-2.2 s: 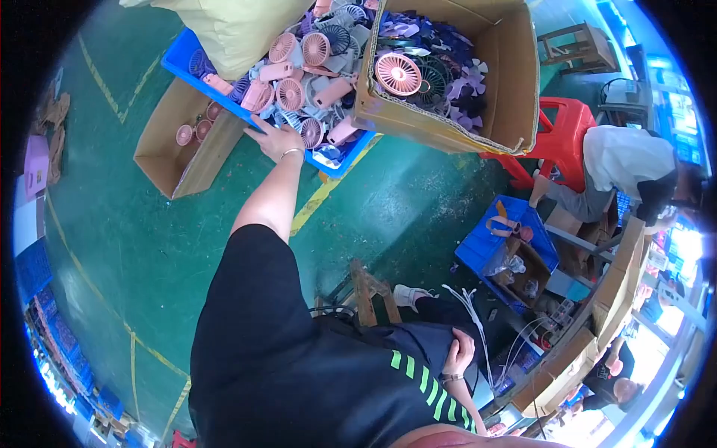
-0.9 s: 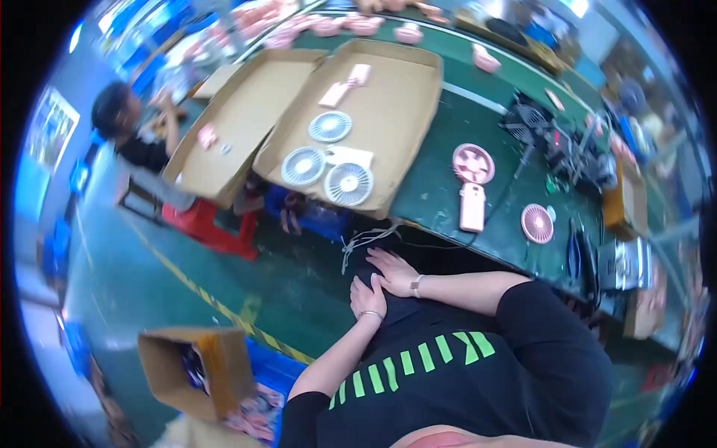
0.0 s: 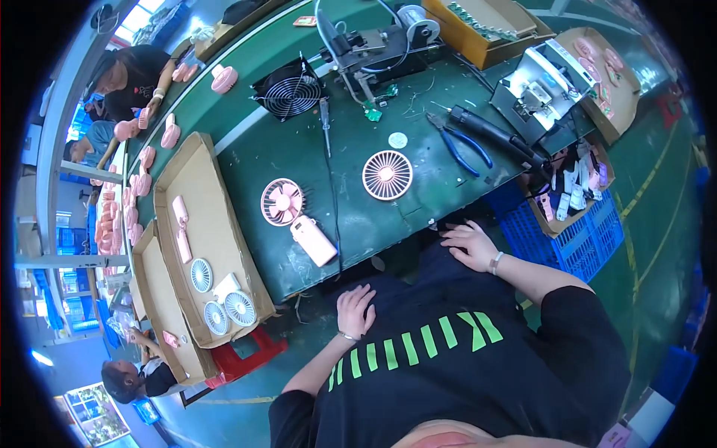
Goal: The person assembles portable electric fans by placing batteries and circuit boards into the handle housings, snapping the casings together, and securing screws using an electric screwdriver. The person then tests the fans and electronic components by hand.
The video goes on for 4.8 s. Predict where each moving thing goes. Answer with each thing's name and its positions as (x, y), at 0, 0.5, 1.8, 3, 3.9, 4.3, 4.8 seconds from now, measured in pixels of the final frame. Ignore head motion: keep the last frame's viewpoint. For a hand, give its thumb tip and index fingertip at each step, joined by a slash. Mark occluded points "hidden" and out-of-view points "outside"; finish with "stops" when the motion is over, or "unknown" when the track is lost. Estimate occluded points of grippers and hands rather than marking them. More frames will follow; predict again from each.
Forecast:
pink handheld fan with exposed blades: (298, 221) (291, 219) (254, 190) stops
small pink handle housing with battery: (305, 21) (305, 21) (305, 21) (305, 21) (305, 21) (305, 21) (233, 58)
left hand: (370, 307)/(374, 291) (312, 231)/(270, 234) (402, 199)/(378, 164) (405, 200)/(384, 173) (229, 113)/(222, 110) (240, 82)/(233, 82) (240, 86)/(238, 93)
right hand: (454, 252)/(446, 246) (456, 237)/(447, 234) (462, 233)/(454, 230) (464, 232)/(457, 227) (422, 205)/(420, 204) (427, 222)/(427, 219) (421, 242)/(424, 240)

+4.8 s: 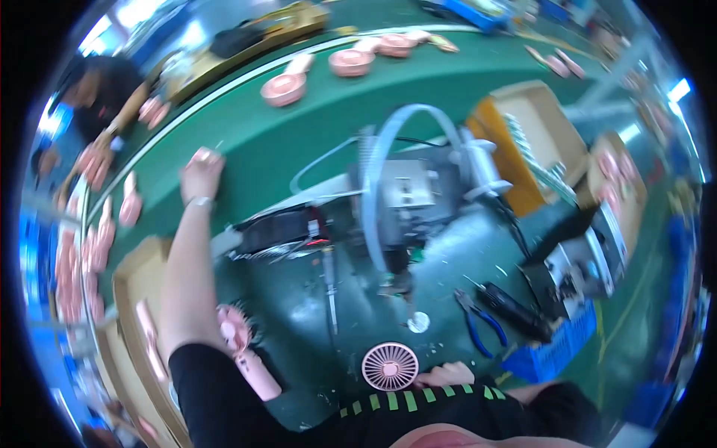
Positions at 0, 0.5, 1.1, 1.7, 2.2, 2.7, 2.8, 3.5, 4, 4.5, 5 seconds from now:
small pink handle housing with battery: (205, 153) (128, 296) (186, 362) stops
pink handheld fan with gold-ringed grille: (615, 211) (615, 211) (615, 211) (615, 211) (603, 184) (600, 170) (608, 170) hidden (604, 363) (499, 368) (444, 363)
left hand: (217, 159)/(213, 166) (144, 299)/(123, 288) (322, 401)/(320, 398) (378, 391)/(380, 387) (380, 396)/(382, 390) (379, 397)/(383, 391) (382, 395)/(386, 388) (402, 368)/(383, 357) (440, 424)/(424, 396) (443, 430)/(462, 401) (411, 411)/(411, 395)
right hand: (418, 388)/(420, 383) (410, 380)/(411, 377) (408, 385)/(408, 377) (640, 262)/(651, 264) (602, 176)/(605, 160) (595, 184)/(605, 172) (603, 188)/(611, 178) unknown

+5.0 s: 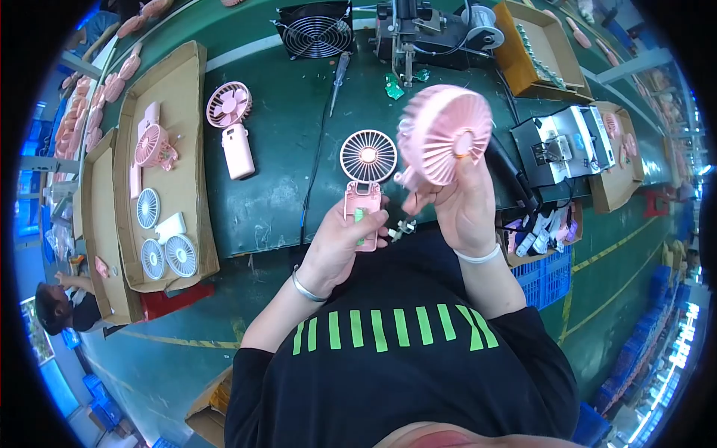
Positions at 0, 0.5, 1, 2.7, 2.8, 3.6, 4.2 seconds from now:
pink handheld fan with gold-ringed grille: (426, 159) (377, 197) (361, 191) (348, 197) (347, 198) (341, 199) (317, 194)
left hand: (381, 212)/(384, 202) (380, 218)/(388, 211) (359, 203)/(387, 211) (344, 208)/(371, 195) (344, 208)/(370, 196) (333, 206)/(364, 195) (328, 207)/(348, 191)
right hand: (473, 151)/(440, 128) (399, 182)/(392, 154) (412, 231)/(418, 210) (386, 216)/(376, 204) (387, 217)/(375, 204) (371, 227)/(354, 219) (364, 225)/(369, 217)

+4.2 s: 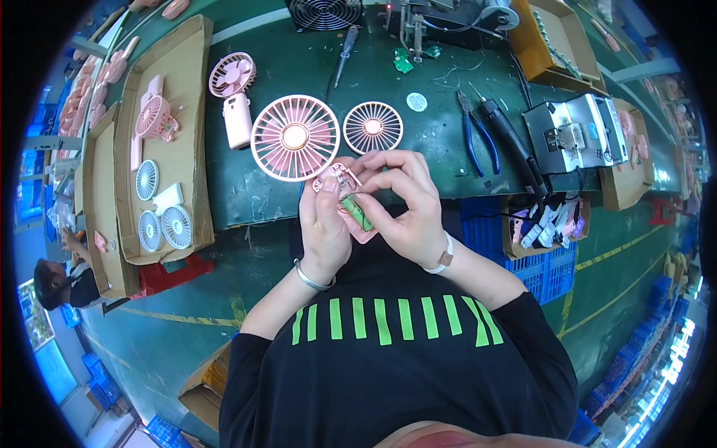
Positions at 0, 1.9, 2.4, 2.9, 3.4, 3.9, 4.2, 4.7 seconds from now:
pink handheld fan with gold-ringed grille: (317, 164) (375, 172) (360, 169) (335, 165) (341, 162) (355, 154) (336, 154) (326, 161)
pink handle cover with display window: hidden hidden hidden hidden (561, 196) (486, 247) (472, 218) (358, 187)
left hand: (328, 177)/(351, 162) (387, 185)/(386, 166) (371, 179)/(370, 162) (344, 174)/(350, 160) (348, 172)/(354, 156) (361, 164)/(373, 150) (342, 162)/(359, 146) (351, 173)/(352, 150)
right hand: (365, 197)/(371, 189) (526, 200)/(526, 199) (533, 185)/(535, 189) (517, 168)/(517, 162) (563, 191)/(563, 191) (503, 237)/(484, 229) (476, 222)/(456, 193) (363, 208)/(365, 162)

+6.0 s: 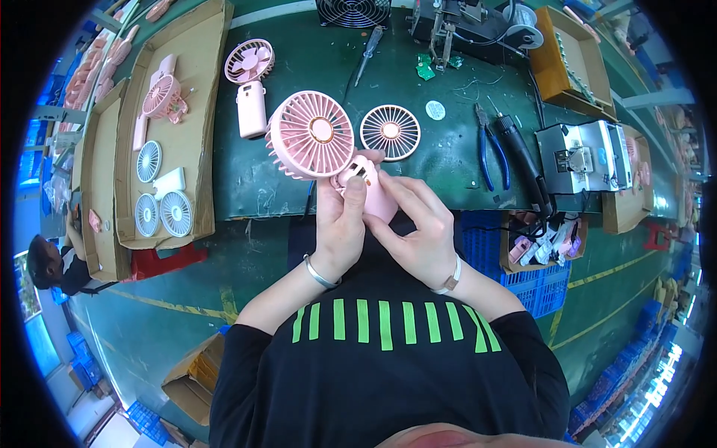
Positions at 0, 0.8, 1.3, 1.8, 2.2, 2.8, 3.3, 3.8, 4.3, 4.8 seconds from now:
pink handheld fan with gold-ringed grille: (336, 161) (358, 171) (345, 162) (330, 168) (307, 170) (322, 164) (340, 169) (348, 172) (348, 175) (327, 169)
pink handle cover with display window: (371, 190) (426, 150) (424, 148) (359, 206) (338, 206) (345, 207) (359, 215) (364, 219) (361, 222) (349, 211)
small clear-handled screwdriver: (369, 52) (369, 52) (369, 52) (369, 52) (378, 34) (415, 153) (417, 172) (430, 174) (430, 173) (451, 156)
left hand: (353, 176)/(359, 152) (347, 179)/(377, 173) (342, 172)/(368, 158) (326, 178)/(354, 165) (302, 182)/(328, 165) (313, 177)/(343, 164) (329, 183)/(358, 169) (358, 203)/(363, 172) (357, 205)/(366, 175) (338, 192)/(351, 166)
right hand: (374, 218)/(385, 174) (383, 195)/(383, 189) (427, 176)/(432, 147) (390, 160)/(388, 144) (358, 63)/(374, 42) (368, 169)/(370, 155) (374, 185)/(375, 174) (384, 189)/(384, 177) (384, 188)/(386, 175) (423, 164)/(422, 157)

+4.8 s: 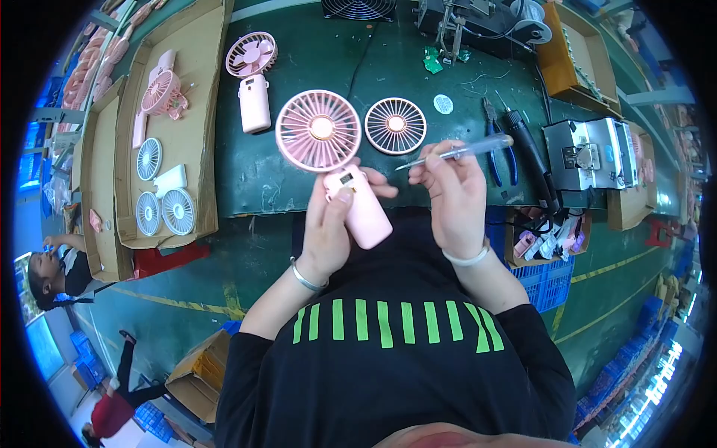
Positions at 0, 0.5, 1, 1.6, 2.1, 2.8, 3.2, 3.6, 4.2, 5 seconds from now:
pink handheld fan with gold-ringed grille: (335, 164) (338, 159) (365, 164) (361, 167) (360, 188) (368, 181) (370, 179) (373, 182) (366, 205) (379, 190)
pink handle cover with display window: (358, 207) (363, 206) (391, 207) hidden hidden hidden hidden hidden hidden hidden
small clear-handled screwdriver: (462, 151) (450, 110) stops
black electric screwdriver: (532, 157) (532, 157) (532, 157) (551, 159) (584, 167) (626, 161) (563, 254) (556, 251) (518, 326) (618, 156)
left hand: (347, 187)/(360, 160) (354, 186)/(364, 151) (385, 196)/(388, 161) (366, 213)/(390, 173) (391, 216)/(394, 200) (401, 202)/(401, 188) (410, 201)/(409, 184) (409, 210)/(412, 193) (425, 233)/(428, 216) (409, 209)/(416, 199)
right hand: (434, 159)/(433, 152) (371, 203)/(354, 219) (543, 176)/(508, 174) (594, 208)/(579, 189) (617, 167)/(516, 140) (663, 193)/(618, 134) (589, 314)/(554, 244) (542, 311)/(521, 250) (507, 389)/(486, 370) (662, 200)/(621, 135)

